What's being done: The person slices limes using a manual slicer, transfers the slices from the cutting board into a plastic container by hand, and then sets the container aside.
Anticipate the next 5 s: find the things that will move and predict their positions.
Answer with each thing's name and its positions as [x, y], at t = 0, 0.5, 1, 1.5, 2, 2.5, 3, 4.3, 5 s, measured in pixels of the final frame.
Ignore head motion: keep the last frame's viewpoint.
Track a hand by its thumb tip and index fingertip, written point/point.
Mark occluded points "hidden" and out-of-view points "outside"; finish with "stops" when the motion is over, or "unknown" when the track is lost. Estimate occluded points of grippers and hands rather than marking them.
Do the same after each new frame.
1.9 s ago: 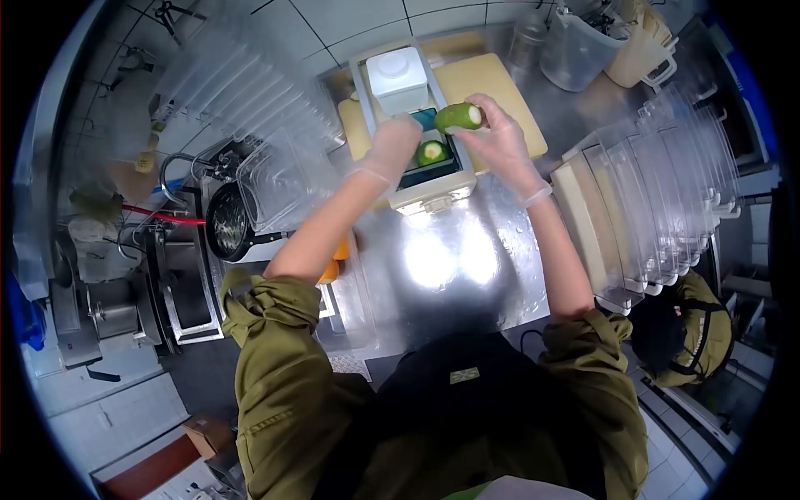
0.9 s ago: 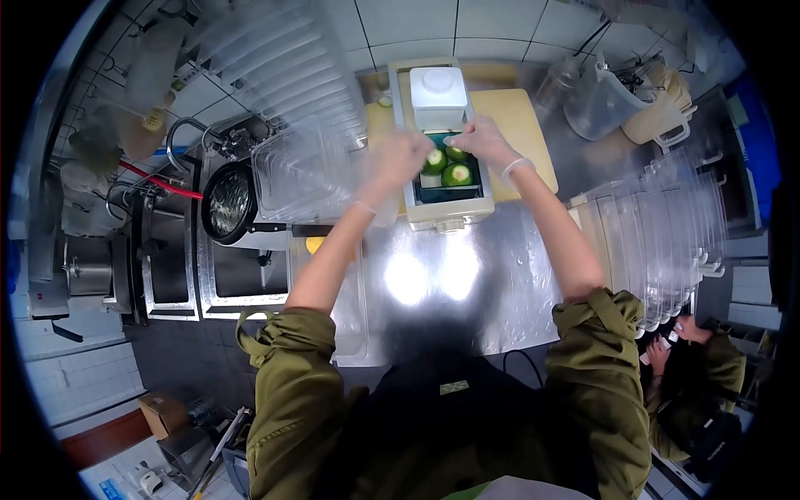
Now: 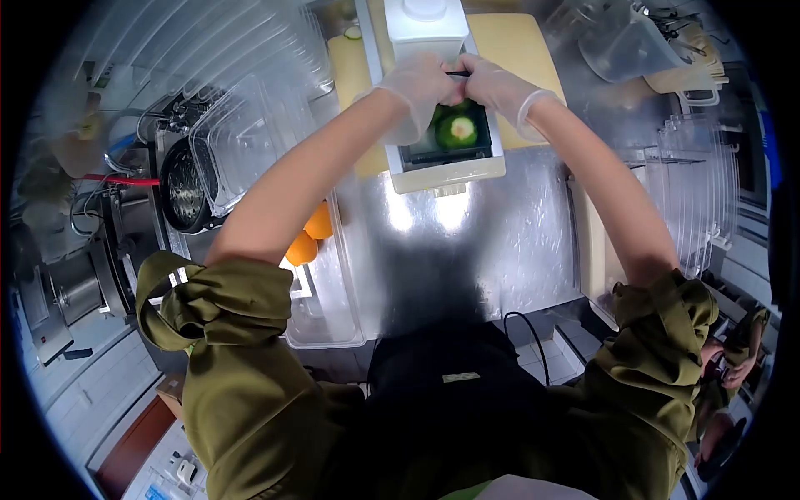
white slicer pusher block: [426, 25] [426, 25] [432, 13] [467, 91] [460, 101] [440, 91] outside outside [437, 88]
left hand: [457, 99]/[445, 88] [458, 96]/[455, 79] [433, 33]/outside [448, 129]/[479, 48] [458, 141]/[475, 64] [409, 125]/[387, 54] outside outside [408, 133]/[383, 61]
right hand: [458, 89]/[452, 82] [450, 94]/[444, 80] [542, 234]/[541, 225] [525, 231]/[519, 220] [510, 133]/[519, 97] [487, 118]/[482, 48] outside outside [492, 118]/[479, 53]

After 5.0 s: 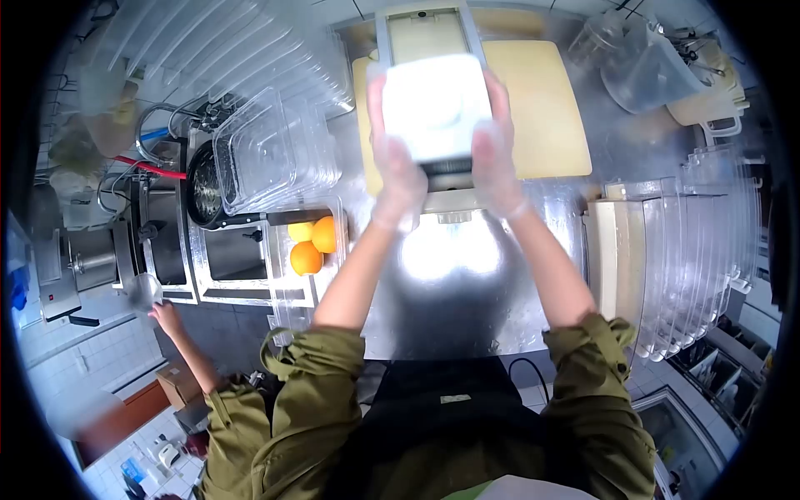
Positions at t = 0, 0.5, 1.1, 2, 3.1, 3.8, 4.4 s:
white slicer pusher block: [434, 107] [409, 6] [439, 118] [436, 110] [430, 75] [417, 22] [412, 6]
left hand: [390, 147]/[384, 80] [370, 1]/outside [405, 141]/[382, 80] [394, 138]/[382, 81] [388, 101]/[383, 48] [382, 34]/[376, 1] [375, 12]/outside
right hand: [480, 136]/[480, 73] outside [483, 137]/[486, 75] [480, 131]/[479, 73] [471, 94]/[474, 52] [443, 24]/outside outside

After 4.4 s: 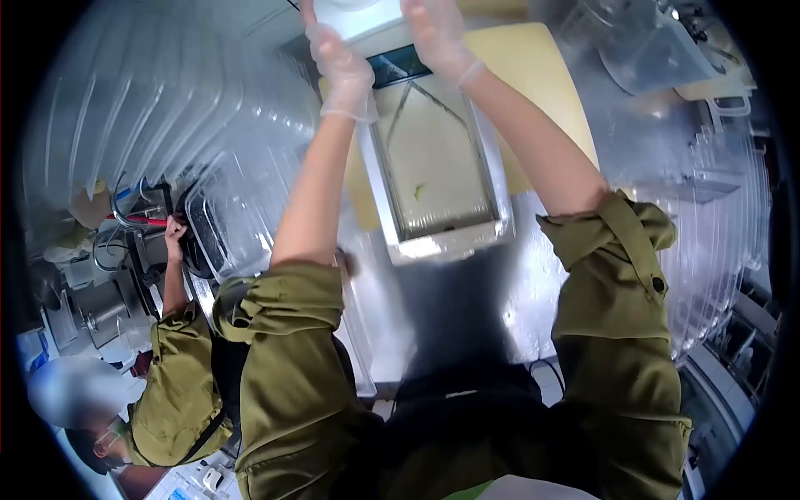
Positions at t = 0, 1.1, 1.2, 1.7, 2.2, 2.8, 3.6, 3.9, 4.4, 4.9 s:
white slicer pusher block: [368, 18] [373, 38] [367, 17] [385, 74] [381, 62] [380, 41] [371, 11] [379, 9] [417, 48] [452, 131]
manual slicer with V-blade and teal carriage: [420, 131] [420, 131] [420, 131] [420, 131] [420, 131] [420, 131] [420, 131] [420, 131] [441, 145] [449, 143]
left hand: [317, 43]/outside [327, 76]/[321, 11] [331, 17]/outside [336, 147]/[328, 48] [332, 113]/[326, 36] [334, 91]/[323, 24] [318, 24]/outside [367, 8]/outside [444, 42]/[359, 8] [484, 108]/[481, 54]
right hand: outside [417, 30]/outside outside [443, 91]/[444, 30] [438, 71]/[438, 26] [419, 39]/[432, 11] outside [458, 125]/[486, 87] [490, 156]/[482, 119] [502, 186]/[509, 136]

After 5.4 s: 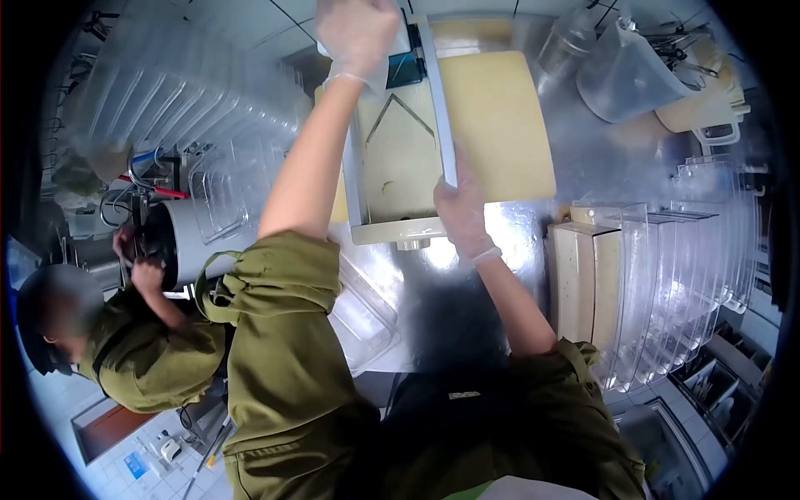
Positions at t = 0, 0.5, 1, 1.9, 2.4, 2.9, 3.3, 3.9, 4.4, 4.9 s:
white slicer pusher block: [365, 27] [425, 50] [495, 119] [474, 15] [476, 13] [520, 142] [513, 113] [509, 68] [490, 29] [490, 30]
manual slicer with V-blade and teal carriage: [394, 127] [442, 144] [489, 142] [480, 124] [482, 123] [483, 141] [473, 133] [484, 131] [478, 121] [475, 125]
left hand: outside [439, 34]/[439, 8] [535, 125]/[530, 86] [497, 5]/outside outside [541, 114]/[520, 80] [526, 82]/[512, 53] [522, 39]/[501, 24] [515, 13]/outside [519, 12]/outside
right hand: [444, 182]/[453, 144] [487, 190]/[500, 147] [542, 184]/[549, 152] [535, 177]/[532, 175] [543, 169]/[541, 158] [551, 170]/[550, 153] [542, 167]/[537, 163] [549, 172]/[541, 158] [547, 168]/[538, 165] [545, 167]/[536, 170]

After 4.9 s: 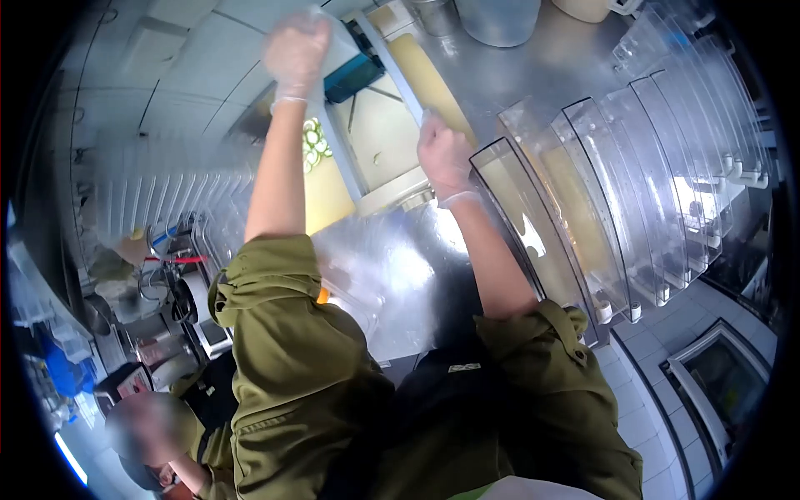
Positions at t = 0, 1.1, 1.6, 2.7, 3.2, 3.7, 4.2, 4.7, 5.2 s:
white slicer pusher block: [319, 44] [320, 86] [306, 32] [312, 32] [335, 101] [327, 141] [323, 110] [317, 75] [319, 76]
manual slicer with V-blade and teal carriage: [372, 115] [388, 105] stops
left hand: [324, 18]/[305, 17] [288, 109]/[295, 83] [271, 51]/[280, 33] [275, 56]/[285, 42] [295, 119]/[304, 94] [370, 171]/[304, 122] [359, 130]/[301, 93] [349, 97]/[294, 67] [300, 95]/[307, 90]
right hand: [427, 119]/[427, 126] [339, 78]/[345, 46] [323, 19]/[330, 2] [337, 21]/[345, 11] [334, 77]/[343, 43] [316, 145]/[306, 109] [310, 113]/[307, 85] [304, 75]/[305, 57] [297, 81]/[302, 56]

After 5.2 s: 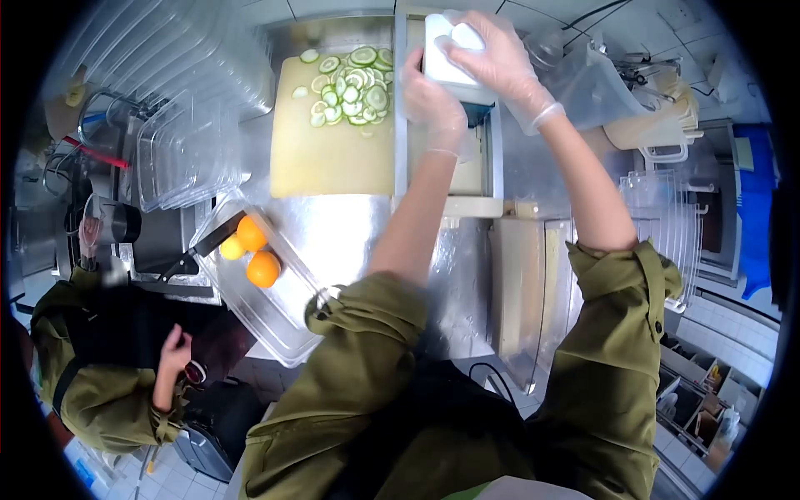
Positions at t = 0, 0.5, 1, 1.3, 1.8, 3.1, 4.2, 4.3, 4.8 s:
white slicer pusher block: [456, 56] [452, 20] [456, 70] [458, 104] [455, 8] [454, 10] [454, 14] [454, 13] [459, 119]
left hand: [425, 56]/[417, 53] [421, 16]/[417, 14] [416, 86]/[421, 71] [420, 118]/[419, 102] [419, 17]/[417, 9] [415, 15]/[420, 19] [420, 21]/[414, 19] [418, 19]/[416, 21] [421, 139]/[414, 119]
right hand: [442, 44]/[456, 25] outside [447, 63]/[460, 36] [446, 99]/[460, 72] outside outside outside outside [451, 115]/[460, 86]

